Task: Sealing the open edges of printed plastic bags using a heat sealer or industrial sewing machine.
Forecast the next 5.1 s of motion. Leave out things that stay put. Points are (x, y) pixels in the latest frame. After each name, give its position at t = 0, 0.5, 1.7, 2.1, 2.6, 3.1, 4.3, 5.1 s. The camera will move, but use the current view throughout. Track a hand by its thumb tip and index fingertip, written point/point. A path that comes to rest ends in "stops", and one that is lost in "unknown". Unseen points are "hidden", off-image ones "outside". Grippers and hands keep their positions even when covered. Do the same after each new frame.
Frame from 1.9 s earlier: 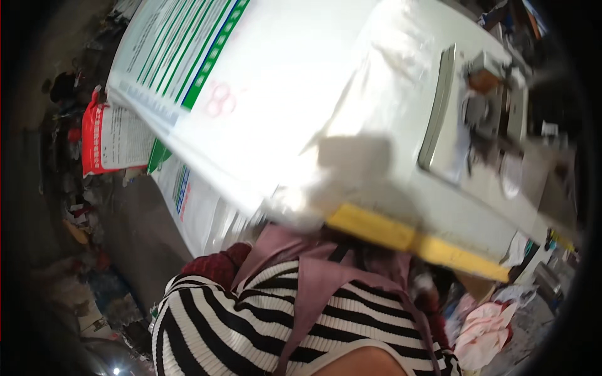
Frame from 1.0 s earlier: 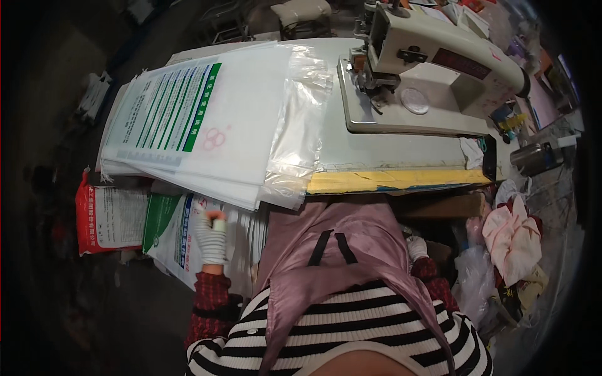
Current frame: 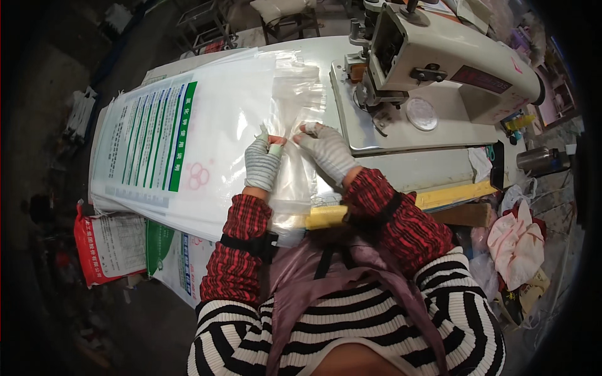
white printed plastic bag with clear liner: (202, 146) (200, 144) (203, 203) (201, 210) (194, 237) (185, 249) (223, 193) (286, 109)
left hand: (280, 140)/(279, 144) (265, 128)/(265, 133) (194, 259)/(196, 260) (197, 277)/(198, 271) (186, 317)/(182, 309) (190, 279)/(185, 277) (139, 97)/(147, 86) (300, 77)/(294, 71)
right hand: (299, 137)/(301, 136) (288, 137)/(297, 141) (333, 133)/(337, 113) (277, 194)/(272, 188) (266, 158)/(259, 159) (314, 225)/(306, 227) (327, 240)/(329, 232) (374, 210)/(368, 185)

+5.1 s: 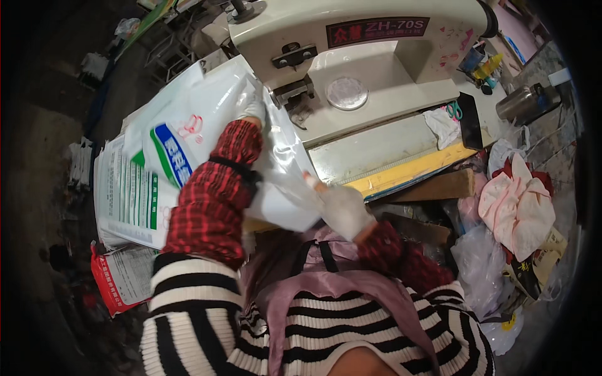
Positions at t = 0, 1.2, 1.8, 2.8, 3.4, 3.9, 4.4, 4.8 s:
white printed plastic bag with clear liner: (193, 141) (167, 162) (170, 167) (204, 197) (166, 174) (168, 179) (166, 184) (173, 183)
left hand: (209, 101)/(205, 96) (308, 233)/(306, 226) (308, 255)/(307, 250) (212, 155)/(220, 155) (224, 178)/(234, 180) (263, 217)/(244, 195) (261, 189)/(248, 185) (277, 203)/(275, 195)
right hand: (303, 210)/(290, 187) (276, 156)/(268, 146) (269, 157)/(278, 140) (291, 186)/(283, 154) (279, 187)/(279, 173) (282, 229)/(278, 226) (279, 231)/(275, 213) (291, 193)/(286, 185)

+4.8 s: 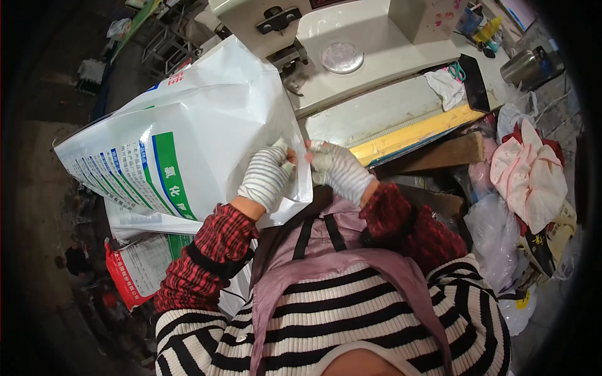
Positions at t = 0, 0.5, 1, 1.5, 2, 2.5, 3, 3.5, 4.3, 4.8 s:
white printed plastic bag with clear liner: (193, 146) (191, 142) (169, 99) (153, 143) (155, 170) (161, 212) (181, 223) (193, 208) (167, 273) (199, 279)
left hand: (293, 165)/(291, 158) (314, 214)/(295, 195) (299, 124)/(298, 117) (301, 134)/(289, 116) (178, 209)/(183, 210) (204, 256)/(219, 241) (215, 281)/(224, 272) (223, 287)/(236, 276) (233, 321)/(228, 322) (252, 318)/(256, 319)
right hand: (307, 154)/(302, 148) (295, 159)/(307, 152) (294, 120)/(302, 135) (261, 116)/(259, 101) (253, 194)/(251, 193) (223, 283)/(208, 273) (251, 164)/(243, 154) (271, 118)/(272, 115) (228, 227)/(234, 216) (233, 227)/(238, 223)

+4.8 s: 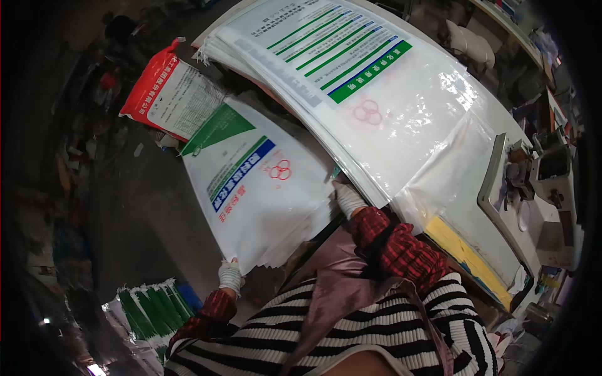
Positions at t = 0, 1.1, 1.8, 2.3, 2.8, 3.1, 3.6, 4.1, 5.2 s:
white printed plastic bag with clear liner: (249, 183) (360, 180) stops
white printed plastic bag with clear liner: (381, 89) (388, 95) (399, 93) (379, 86) (406, 116) (395, 140) (401, 149) (379, 151) (342, 164)
left hand: (233, 256)/(233, 259) (442, 162)/(439, 154) (433, 130)/(428, 134) (415, 111)/(409, 110) (430, 160)/(420, 155) (364, 168)/(355, 167) (363, 186)/(360, 184) (311, 241)/(314, 233) (201, 177)/(216, 180)
right hand: (332, 184)/(333, 184) (448, 203)/(441, 205) (471, 171)/(472, 169) (450, 155)/(446, 159) (402, 181)/(402, 170) (465, 173)/(466, 163) (442, 186)/(442, 171) (471, 151)/(465, 142) (440, 233)/(435, 226)

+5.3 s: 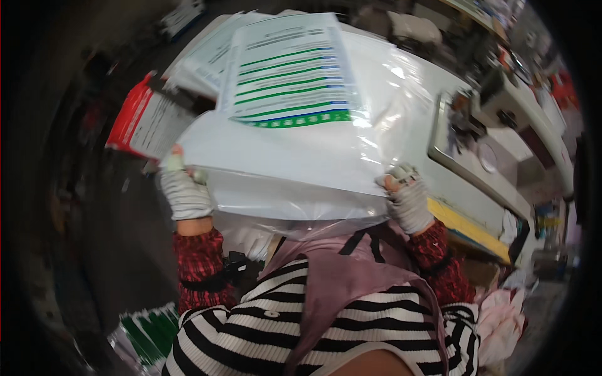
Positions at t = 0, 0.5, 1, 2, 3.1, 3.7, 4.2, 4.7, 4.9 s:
white printed plastic bag with clear liner: (287, 132) (367, 104) (381, 86) (396, 99) (399, 100) (400, 110) (403, 98) (387, 97) (393, 97)
left hand: (174, 139)/(183, 144) (418, 87)/(412, 84) (424, 98)/(417, 93) (433, 219)/(428, 201) (428, 228)/(426, 228) (436, 240)/(436, 241) (417, 220)/(415, 216) (428, 215)/(422, 215) (423, 150)/(422, 152)
right hand: (390, 187)/(383, 182) (409, 246)/(408, 228) (424, 214)/(428, 193) (424, 178)/(435, 157) (431, 159)/(427, 153) (426, 169)/(431, 156) (425, 175)/(436, 157) (425, 159)/(430, 148) (424, 177)/(433, 162)

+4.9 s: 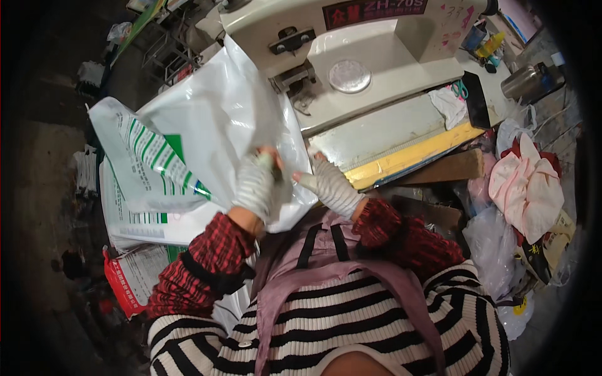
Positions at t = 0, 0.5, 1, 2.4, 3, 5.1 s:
white printed plastic bag with clear liner: (202, 150) (199, 157) (204, 152) (179, 130) (181, 163) (203, 217)
left hand: (274, 152)/(279, 151) (278, 164)/(265, 156) (307, 179)/(301, 163) (306, 158)/(298, 150) (306, 210)/(295, 183) (233, 185)/(222, 160)
right hand: (296, 175)/(297, 147) (304, 201)/(305, 198) (317, 157)/(309, 157) (293, 147)/(303, 157) (258, 164)/(261, 157) (301, 198)/(311, 192)

